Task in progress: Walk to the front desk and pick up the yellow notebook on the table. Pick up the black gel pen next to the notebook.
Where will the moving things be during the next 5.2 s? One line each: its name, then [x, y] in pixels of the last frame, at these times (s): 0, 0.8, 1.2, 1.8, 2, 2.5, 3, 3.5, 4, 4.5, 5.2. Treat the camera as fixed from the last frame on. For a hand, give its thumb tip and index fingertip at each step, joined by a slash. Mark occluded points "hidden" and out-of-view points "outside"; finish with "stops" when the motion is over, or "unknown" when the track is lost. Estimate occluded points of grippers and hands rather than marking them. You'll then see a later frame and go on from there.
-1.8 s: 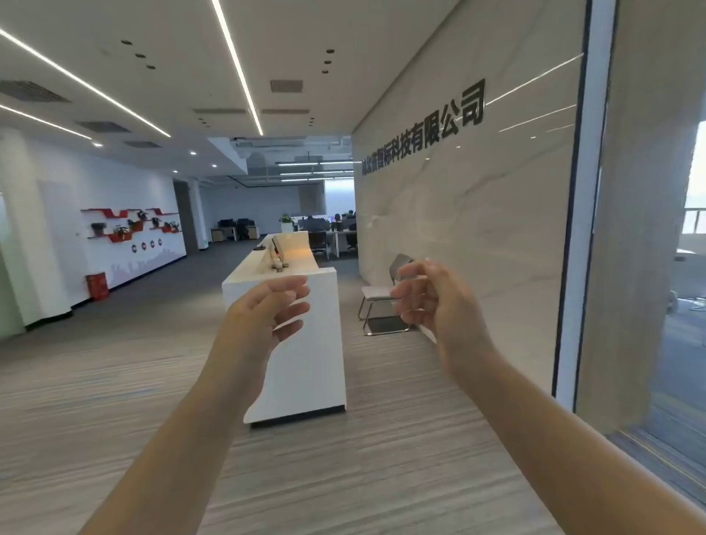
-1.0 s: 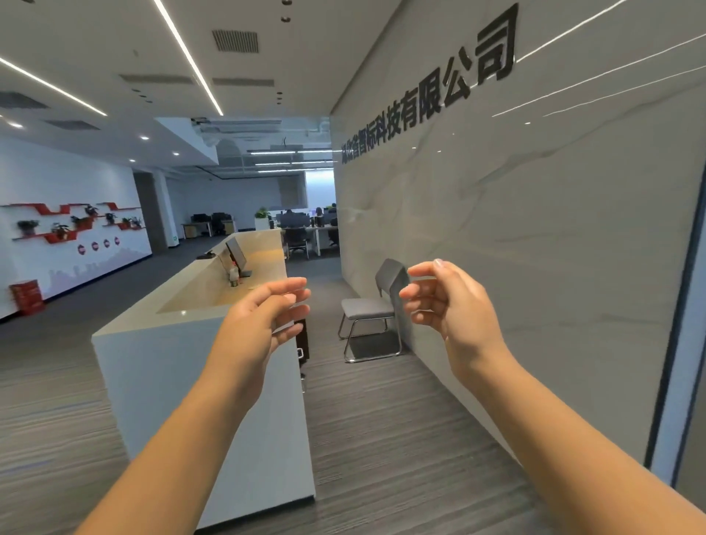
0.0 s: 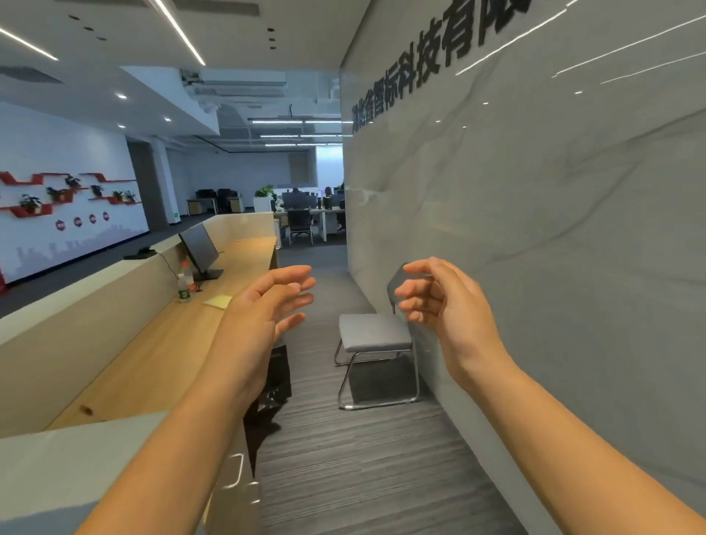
yellow spiral notebook: [219, 301] [219, 301] [219, 301] [219, 301] [219, 301] [223, 302] [217, 295] [187, 269] [171, 281] [102, 332] [50, 377]
black gel pen: [89, 414] [89, 414] [89, 414] [89, 414] [89, 414] [89, 414] [89, 414] [89, 414] [89, 414] [89, 414] [72, 404]
left hand: [293, 279]/[313, 266] [284, 221]/[290, 217] [267, 224]/[272, 221] [230, 248]/[232, 243] [220, 270]/[221, 268] [214, 298]/[210, 302] [208, 287]/[208, 289] [186, 257]/[178, 260] [175, 264]/[168, 264] [98, 316]/[88, 315] [39, 367]/[29, 363]
right hand: [429, 259]/[406, 271] [329, 213]/[320, 218] [305, 216]/[298, 220] [252, 237]/[249, 239] [241, 258]/[238, 259] [229, 290]/[228, 291] [222, 283]/[220, 286] [187, 265]/[186, 263] [161, 297]/[160, 295] [111, 366]/[110, 371] [75, 405]/[88, 402]

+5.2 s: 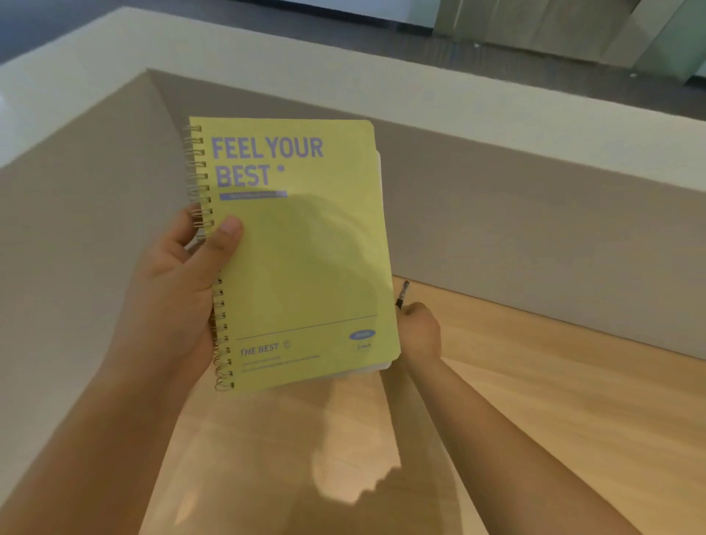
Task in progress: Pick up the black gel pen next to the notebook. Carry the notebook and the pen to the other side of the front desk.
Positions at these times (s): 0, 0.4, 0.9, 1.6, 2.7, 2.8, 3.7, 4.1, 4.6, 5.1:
yellow spiral notebook: [296, 254] outside hidden hidden outside outside outside outside outside outside
black gel pen: [400, 300] [148, 79] hidden hidden outside outside outside outside outside outside
left hand: [237, 222]/[250, 197] outside unknown
right hand: [396, 305]/[399, 324] [138, 109]/[69, 92] unknown

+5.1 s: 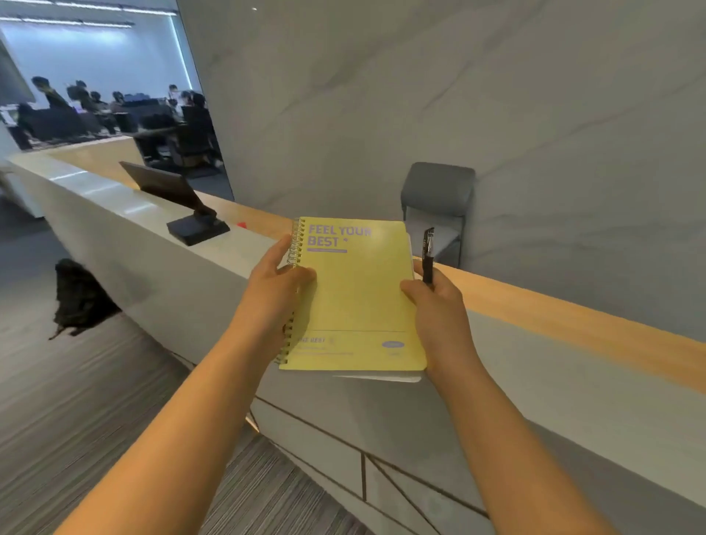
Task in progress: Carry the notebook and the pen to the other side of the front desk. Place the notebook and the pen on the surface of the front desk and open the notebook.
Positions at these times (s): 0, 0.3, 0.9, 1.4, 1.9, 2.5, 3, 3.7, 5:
yellow spiral notebook: [353, 296] [344, 269] [326, 287] [329, 288] [326, 289] [321, 283] [276, 260] [304, 279] [299, 275]
black gel pen: [428, 263] [399, 249] [351, 269] [398, 274] [437, 307] [444, 335] [444, 335] [451, 311] [360, 281]
left hand: [312, 269]/[310, 228] [317, 253]/[329, 233] [301, 263]/[321, 253] [316, 262]/[328, 242] [361, 293]/[360, 281] [347, 269]/[348, 275] [252, 228]/[260, 227] [268, 250]/[271, 251] [264, 264]/[277, 253]
right hand: [406, 285]/[397, 273] [388, 270]/[380, 266] [354, 285]/[356, 285] [405, 290]/[412, 296] [441, 333]/[453, 335] [392, 266]/[418, 260] [364, 259]/[383, 256] [450, 321]/[469, 328] [330, 286]/[349, 279]

